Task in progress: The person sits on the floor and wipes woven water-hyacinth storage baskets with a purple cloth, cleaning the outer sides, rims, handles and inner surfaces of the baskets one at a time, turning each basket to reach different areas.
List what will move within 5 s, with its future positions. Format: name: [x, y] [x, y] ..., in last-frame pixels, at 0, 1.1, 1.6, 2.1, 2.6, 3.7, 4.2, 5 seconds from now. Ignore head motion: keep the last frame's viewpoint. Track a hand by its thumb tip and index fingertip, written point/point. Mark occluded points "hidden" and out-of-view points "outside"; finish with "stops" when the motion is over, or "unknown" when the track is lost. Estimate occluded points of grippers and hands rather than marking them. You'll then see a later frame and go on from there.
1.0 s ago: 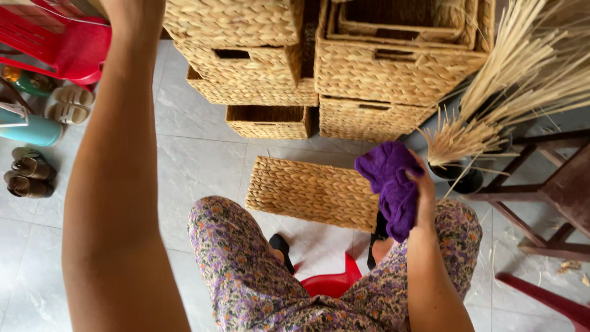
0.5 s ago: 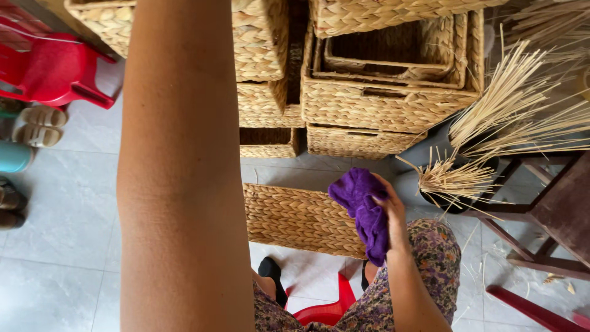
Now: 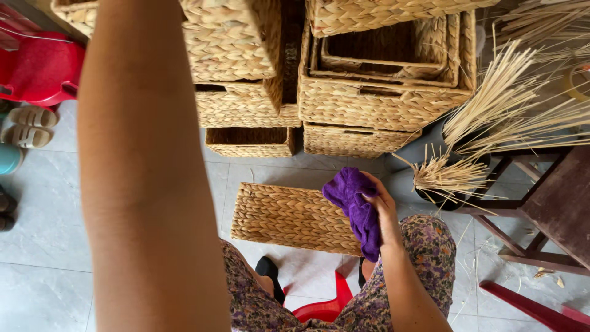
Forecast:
purple cloth: [355, 207] [337, 255] [412, 286] [254, 310] [370, 282] [320, 286] [334, 290] [273, 292]
small woven basket with handle slots: hidden [141, 315] [308, 259] [316, 263] [311, 268] [314, 261] [318, 254] [324, 240]
left hand: outside outside [229, 216]/[238, 228] [241, 225]/[245, 246] [242, 224]/[249, 245] [244, 220]/[243, 245] [248, 216]/[270, 210] [249, 205]/[263, 191]
right hand: [366, 194]/[362, 175] [360, 243]/[344, 211] [428, 289]/[440, 251] outside [370, 282]/[366, 264] [297, 305]/[284, 293] [336, 292]/[320, 282] [276, 311]/[255, 305]

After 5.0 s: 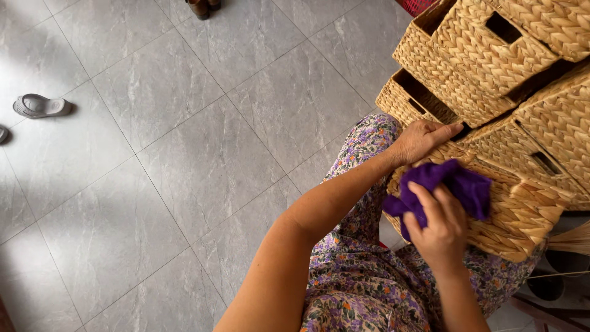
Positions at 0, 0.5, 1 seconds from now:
purple cloth: [439, 191] [510, 228] [432, 192]
left hand: [459, 129]/[460, 133] [463, 124]/[459, 139] [446, 129]/[452, 127]
right hand: [413, 208]/[418, 187] [498, 232]/[506, 214] [407, 216]/[410, 193]

